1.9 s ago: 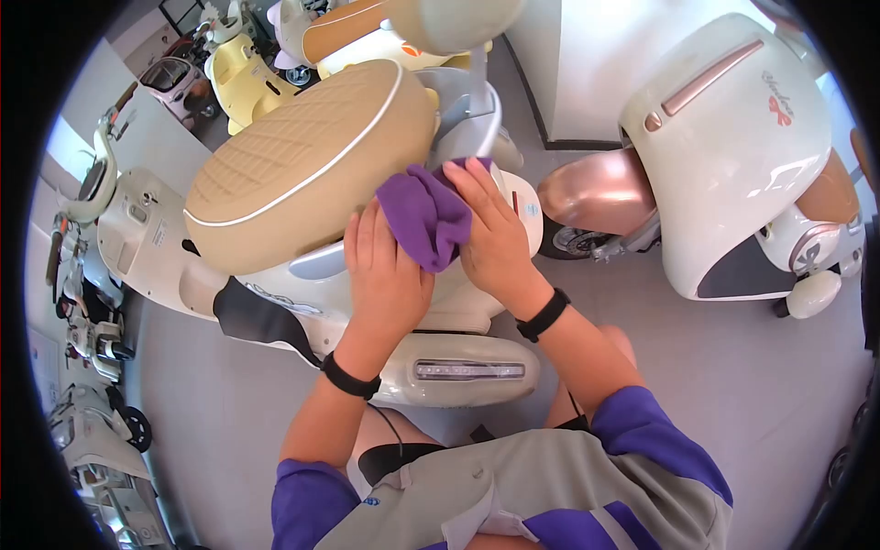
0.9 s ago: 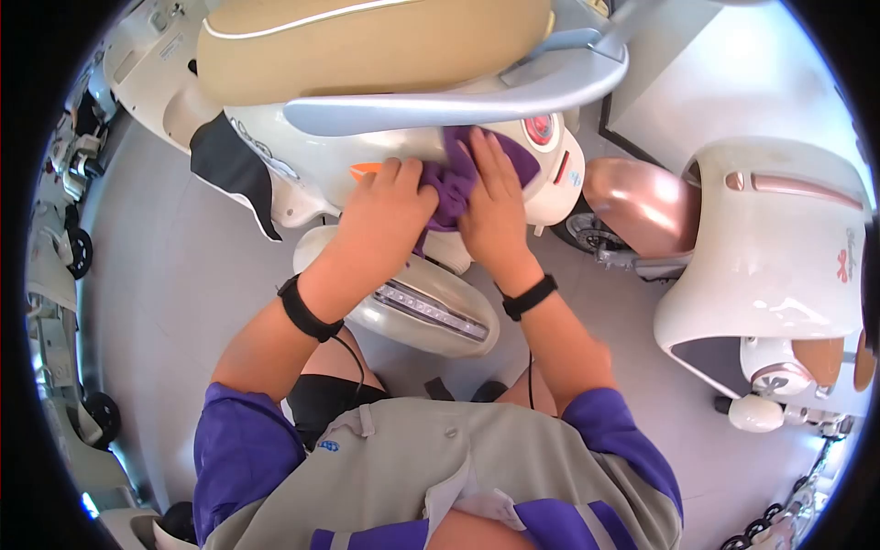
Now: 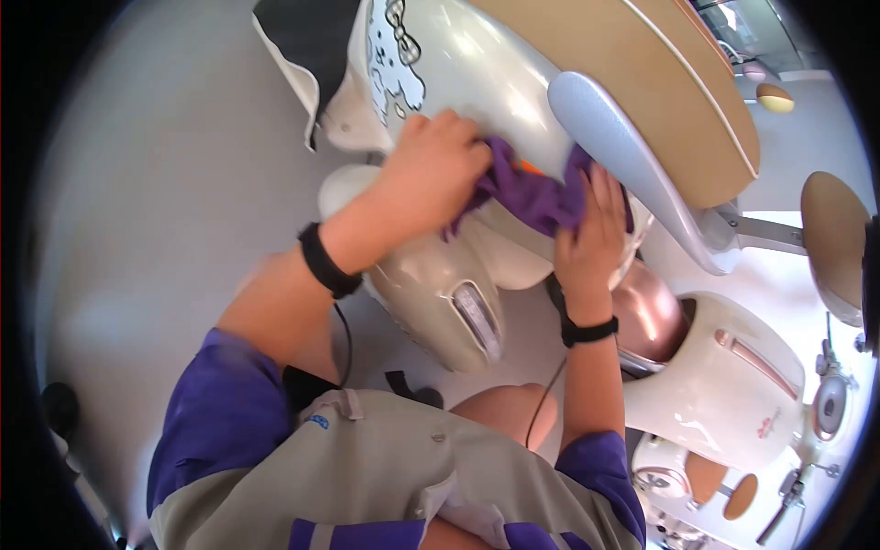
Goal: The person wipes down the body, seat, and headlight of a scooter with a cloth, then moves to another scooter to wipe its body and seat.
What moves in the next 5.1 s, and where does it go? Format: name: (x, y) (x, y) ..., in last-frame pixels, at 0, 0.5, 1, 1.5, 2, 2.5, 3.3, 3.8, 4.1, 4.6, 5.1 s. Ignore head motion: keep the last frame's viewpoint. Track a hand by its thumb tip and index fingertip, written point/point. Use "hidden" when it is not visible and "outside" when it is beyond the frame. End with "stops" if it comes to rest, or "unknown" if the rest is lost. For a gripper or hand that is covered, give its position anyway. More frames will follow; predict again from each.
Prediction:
purple cloth: (536, 197) (493, 136) (496, 155) (503, 178) (434, 145) (417, 118) (500, 95) (402, 12) (445, 32) (380, 39) (403, 31)
left hand: (459, 179)/(474, 165) (434, 116)/(422, 95) (435, 145)/(456, 114) (431, 170)/(445, 161) (391, 140)/(405, 126) (393, 112)/(390, 99) (459, 116)/(472, 70) (395, 30)/(393, 0) (421, 45)/(422, 6) (375, 42)/(375, 27) (395, 30)/(394, 4)
right hand: (573, 218)/(580, 171) (536, 178)/(535, 155) (518, 162)/(532, 145) (520, 189)/(522, 152) (464, 165)/(461, 145) (444, 139)/(440, 126) (513, 150)/(514, 101) (405, 51)/(409, 30) (442, 106)/(442, 67) (390, 63)/(387, 51) (422, 76)/(414, 59)

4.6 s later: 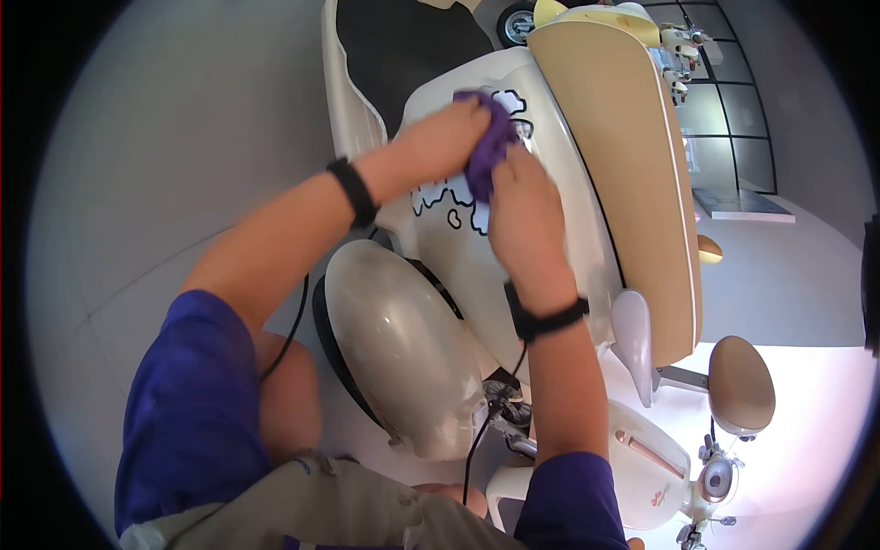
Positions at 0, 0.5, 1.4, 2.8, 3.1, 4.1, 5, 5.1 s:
purple cloth: (490, 146) (531, 168) (439, 243) (556, 366) (529, 390) (546, 412) (558, 434) (535, 427)
left hand: (474, 138)/(481, 121) (519, 155)/(537, 133) (411, 229)/(422, 223) (550, 349)/(554, 347) (521, 380)/(521, 379) (530, 443)/(536, 440) (522, 448)/(552, 428) (517, 436)/(549, 423)
right hand: (500, 187)/(498, 169) (526, 222)/(529, 203) (464, 288)/(461, 281) (543, 391)/(555, 381) (531, 401)/(540, 393) (549, 403)/(552, 393) (570, 438)/(575, 424) (539, 437)/(553, 420)

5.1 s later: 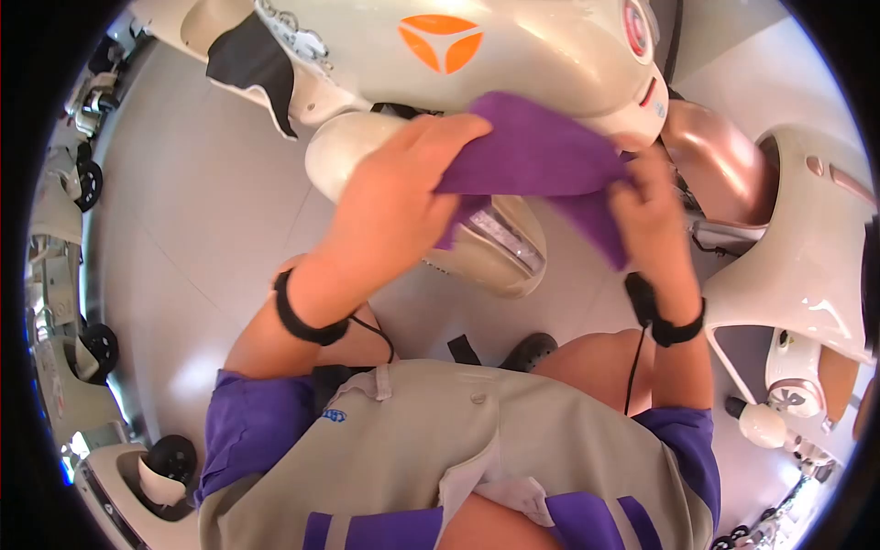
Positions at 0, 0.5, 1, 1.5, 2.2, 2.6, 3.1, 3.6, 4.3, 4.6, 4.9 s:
purple cloth: (539, 158) (415, 161) (344, 138) (342, 147) (411, 241) (422, 294) (546, 267) (509, 188) (508, 147) (486, 152) (290, 156)
left hand: (452, 183)/(483, 128) (357, 200)/(374, 164) (307, 172)/(318, 145) (328, 152)/(331, 143) (379, 231)/(374, 211) (397, 288)/(398, 269) (493, 312)/(527, 310) (487, 158)/(527, 169) (473, 133)/(477, 134) (397, 121)/(438, 115) (236, 171)/(251, 155)
right hand: (622, 184)/(619, 142) (458, 172)/(454, 157) (374, 140)/(394, 132) (356, 177)/(344, 174) (452, 286)/(441, 272) (458, 327)/(456, 319) (557, 219)/(550, 211) (539, 209)/(521, 196) (529, 159)/(518, 129) (540, 172)/(539, 152) (335, 138)/(334, 122)

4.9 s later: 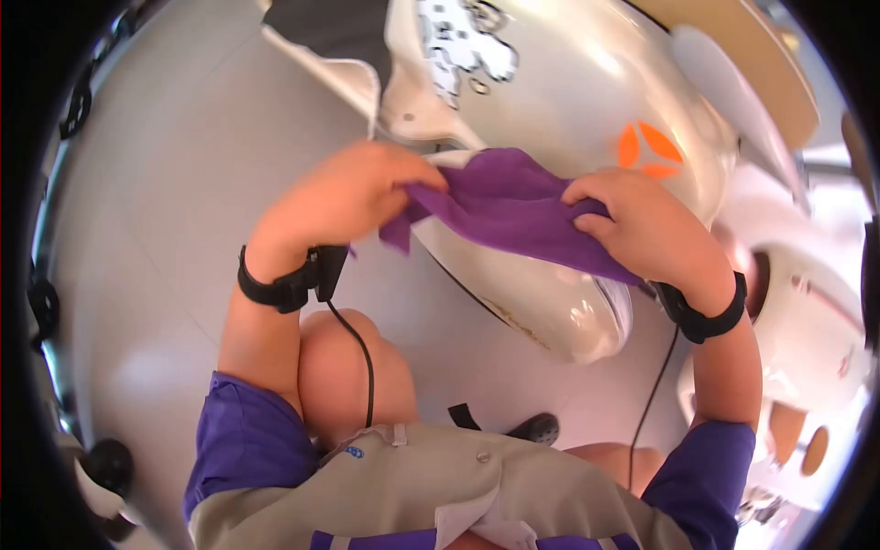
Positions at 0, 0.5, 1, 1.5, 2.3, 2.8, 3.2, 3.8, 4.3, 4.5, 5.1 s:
purple cloth: (512, 206) (409, 148) (409, 85) (459, 7) (480, 75) (590, 103) (565, 26) (581, 32) (652, 127) (672, 86) (721, 83)
left hand: (394, 179)/(426, 169) (407, 148)/(428, 135) (407, 112)/(419, 103) (456, 27)/(441, 18) (459, 67)/(468, 52) (539, 110)/(566, 100) (515, 50)/(541, 4) (533, 70)/(567, 21) (610, 135)/(618, 129) (592, 87)/(602, 70) (657, 62)/(667, 49)
right hand: (585, 220)/(575, 197) (413, 138)/(409, 130) (430, 92)/(432, 94) (492, 21)/(486, 10) (506, 78)/(502, 72) (608, 157)/(617, 146) (612, 77)/(614, 29) (601, 95)/(621, 39) (683, 206)/(695, 167) (742, 132)/(750, 100) (791, 119)/(786, 102)

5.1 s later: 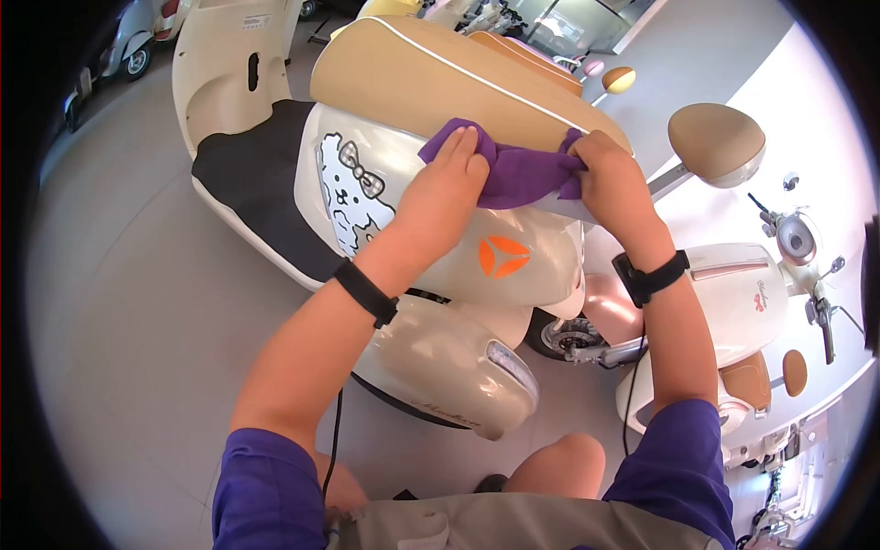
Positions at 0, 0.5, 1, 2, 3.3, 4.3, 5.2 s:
purple cloth: (516, 173) (497, 171) (448, 165) (612, 137) (625, 118) (547, 66) (554, 87)
left hand: (466, 182)/(469, 169) (453, 183)/(462, 142) (405, 181)/(392, 153) (576, 128)/(584, 102) (613, 107)/(616, 108) (514, 43)/(529, 53) (526, 58)/(529, 65)
right hand: (581, 165)/(574, 154) (561, 162)/(544, 146) (532, 150)/(508, 133) (634, 162)/(639, 139) (640, 134)/(636, 118) (575, 85)/(575, 85) (579, 108)/(582, 118)

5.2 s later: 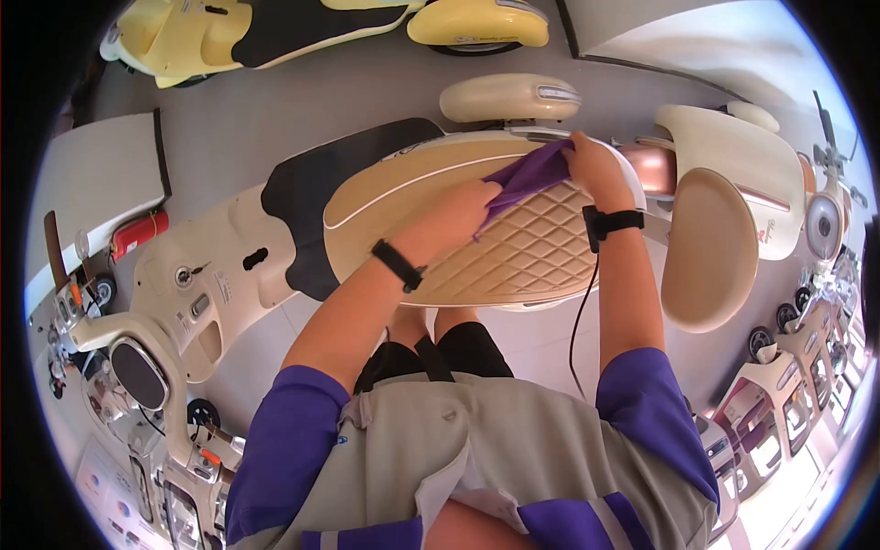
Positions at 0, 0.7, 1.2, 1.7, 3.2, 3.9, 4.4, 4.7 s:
purple cloth: (529, 175) (381, 178) (332, 185) (344, 200) (415, 170) (399, 202) (357, 243) (366, 266)
left hand: (488, 203)/(494, 199) (342, 215)/(344, 205) (296, 217)/(301, 203) (338, 206)/(360, 211) (399, 184)/(387, 196) (433, 257)/(422, 233) (367, 281)/(352, 274) (374, 291)/(362, 287)
right hand: (566, 148)/(571, 145) (416, 147)/(418, 147) (370, 155)/(362, 139) (348, 179)/(369, 181) (454, 147)/(458, 142) (456, 213)/(437, 194) (395, 276)/(378, 256) (393, 301)/(382, 283)

